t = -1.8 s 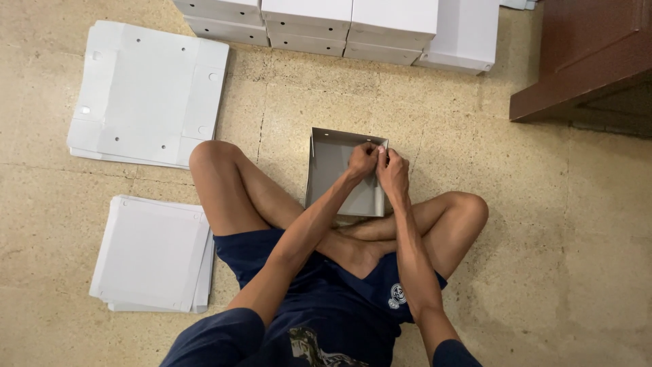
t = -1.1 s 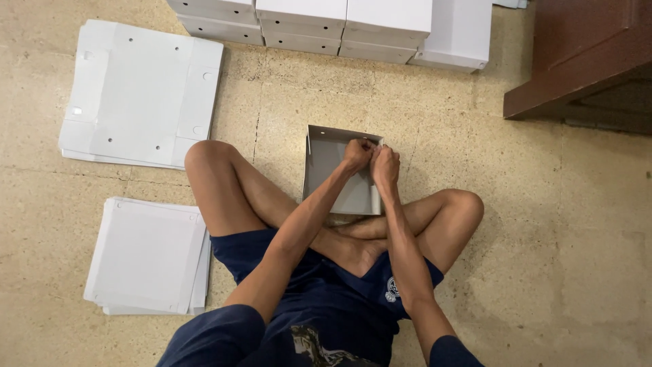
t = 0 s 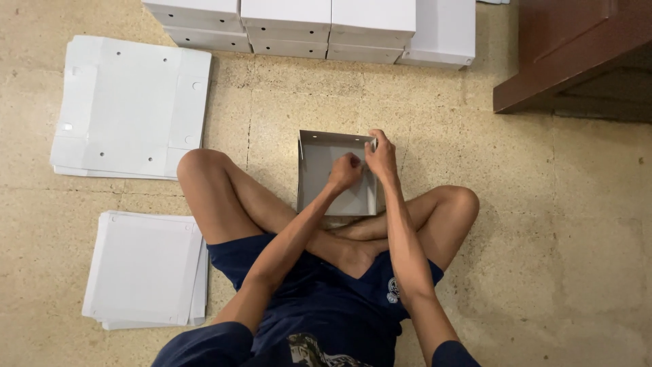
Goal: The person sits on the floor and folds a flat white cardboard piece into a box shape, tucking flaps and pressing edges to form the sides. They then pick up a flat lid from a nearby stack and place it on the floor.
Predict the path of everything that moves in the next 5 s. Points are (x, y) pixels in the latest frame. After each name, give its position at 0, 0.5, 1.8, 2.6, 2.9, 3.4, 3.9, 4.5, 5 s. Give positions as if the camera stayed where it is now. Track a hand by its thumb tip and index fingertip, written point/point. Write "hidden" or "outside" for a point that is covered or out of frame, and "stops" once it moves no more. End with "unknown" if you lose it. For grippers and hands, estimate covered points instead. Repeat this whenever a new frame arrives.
open cardboard box with grey interior: (337, 174) (329, 156) stops
left hand: (360, 167)/(360, 163) (360, 161)/(354, 156) (296, 188)/(286, 187) (289, 182)/(286, 186) (292, 186)/(286, 189) (292, 184)/(286, 188) stops
right hand: (368, 143)/(371, 133) (375, 172)/(375, 175) (373, 185)/(371, 203) (367, 180)/(369, 176) (367, 182)/(368, 178) stops

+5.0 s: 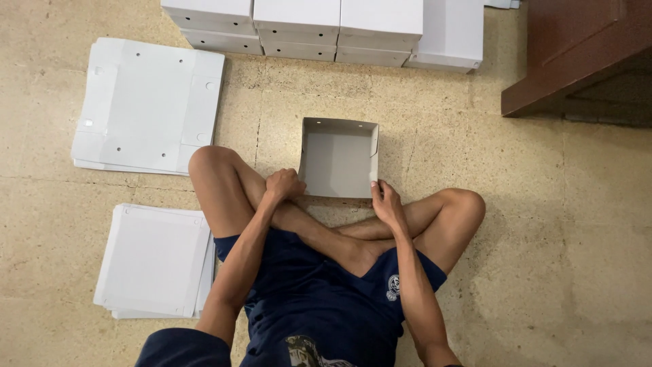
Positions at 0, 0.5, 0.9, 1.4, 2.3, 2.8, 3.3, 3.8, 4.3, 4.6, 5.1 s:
left hand: (301, 183)/(292, 184) (300, 183)/(295, 188) (302, 167)/(295, 162) (365, 197)/(365, 192) (363, 193)/(359, 195) (362, 192)/(365, 184) (362, 190)/(366, 183) (362, 191)/(365, 182) (365, 196)/(370, 184) (364, 195)/(369, 185) (371, 185)/(369, 180)

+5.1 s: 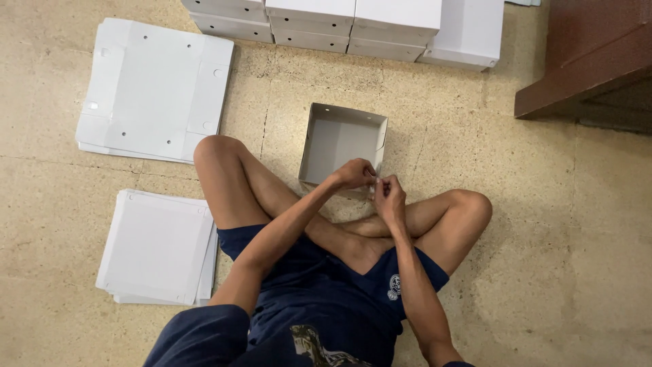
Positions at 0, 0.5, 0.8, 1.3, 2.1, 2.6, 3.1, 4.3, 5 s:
left hand: (377, 182)/(375, 176) (375, 183)/(375, 177) (364, 170)/(364, 164) (299, 177)/(295, 181) (301, 176)/(296, 178) (306, 174)/(297, 178) (306, 179)/(297, 181) (303, 177)/(299, 180) (308, 125)/(311, 126)
right hand: (380, 180)/(380, 185) (377, 181)/(380, 186) (372, 183)/(379, 189) (367, 185)/(383, 188) (372, 188)/(382, 190) (371, 183)/(384, 189) (370, 191)/(383, 195) (374, 188)/(385, 192) (384, 130)/(385, 131)

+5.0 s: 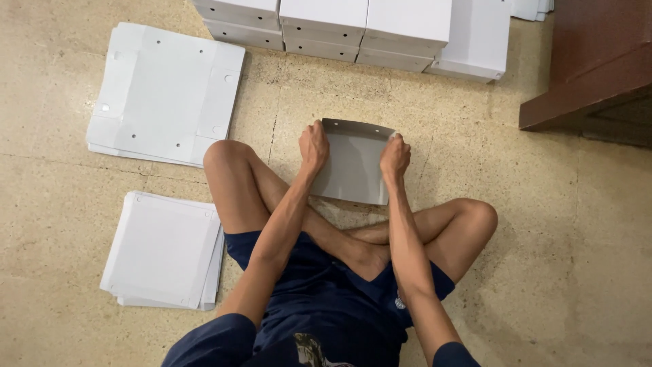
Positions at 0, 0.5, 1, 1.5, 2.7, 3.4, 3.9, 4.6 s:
open cardboard box with grey interior: (354, 162) (354, 162) (352, 162) (351, 161) (357, 134) (358, 135) (342, 129) (364, 137)
left hand: (317, 133)/(320, 133) (319, 136)/(321, 135) (318, 137)/(320, 133) (322, 126)/(332, 113) (334, 177)/(317, 144) (321, 167)/(321, 158) (320, 146)/(281, 131) (330, 168)/(325, 150)
right hand: (392, 139)/(393, 140) (390, 143)/(393, 140) (389, 140)/(388, 143) (387, 138)/(378, 127) (376, 174)/(394, 154) (382, 175)/(386, 189) (348, 201)/(348, 199) (383, 177)/(388, 172)

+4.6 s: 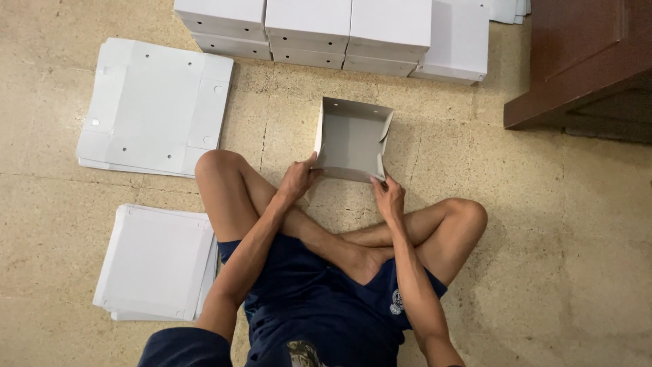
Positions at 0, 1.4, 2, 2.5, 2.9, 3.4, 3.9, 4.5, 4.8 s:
open cardboard box with grey interior: (352, 140) (353, 167) stops
left hand: (321, 171)/(315, 154) (311, 187)/(304, 189) (307, 189)/(303, 190) (309, 187)/(303, 191) (307, 190)/(301, 192) (326, 148)/(309, 150) (315, 144)/(317, 145) stops
right hand: (374, 178)/(378, 173) (376, 203)/(387, 206) (378, 200)/(388, 203) (377, 200)/(387, 204) (378, 201)/(386, 205) (379, 164)/(394, 164) (387, 147)/(387, 150) (387, 150)/(388, 152) (384, 153)/(387, 153)

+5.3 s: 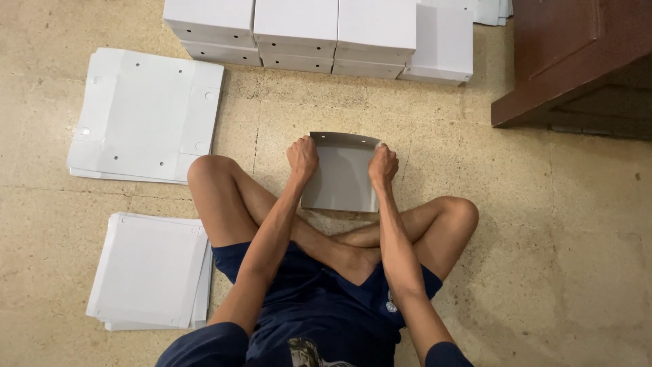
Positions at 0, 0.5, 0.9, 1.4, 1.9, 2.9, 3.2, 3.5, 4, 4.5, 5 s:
left hand: (307, 149)/(308, 151) (307, 148)/(308, 151) (305, 148)/(307, 152) (310, 199)/(303, 200) (305, 210)/(298, 209) (302, 204)/(298, 208) (316, 191)/(299, 190) (309, 156)/(306, 152) (306, 158)/(308, 161) (310, 155)/(306, 144) (313, 149)/(321, 146)
right hand: (376, 150)/(377, 155) (377, 149)/(377, 154) (377, 146)/(377, 155) (370, 190)/(384, 188) (373, 214)/(383, 220) (373, 209)/(381, 214) (370, 199)/(383, 199) (379, 156)/(384, 154) (380, 158)/(381, 157) (378, 158)/(380, 151) (374, 158)/(366, 149)

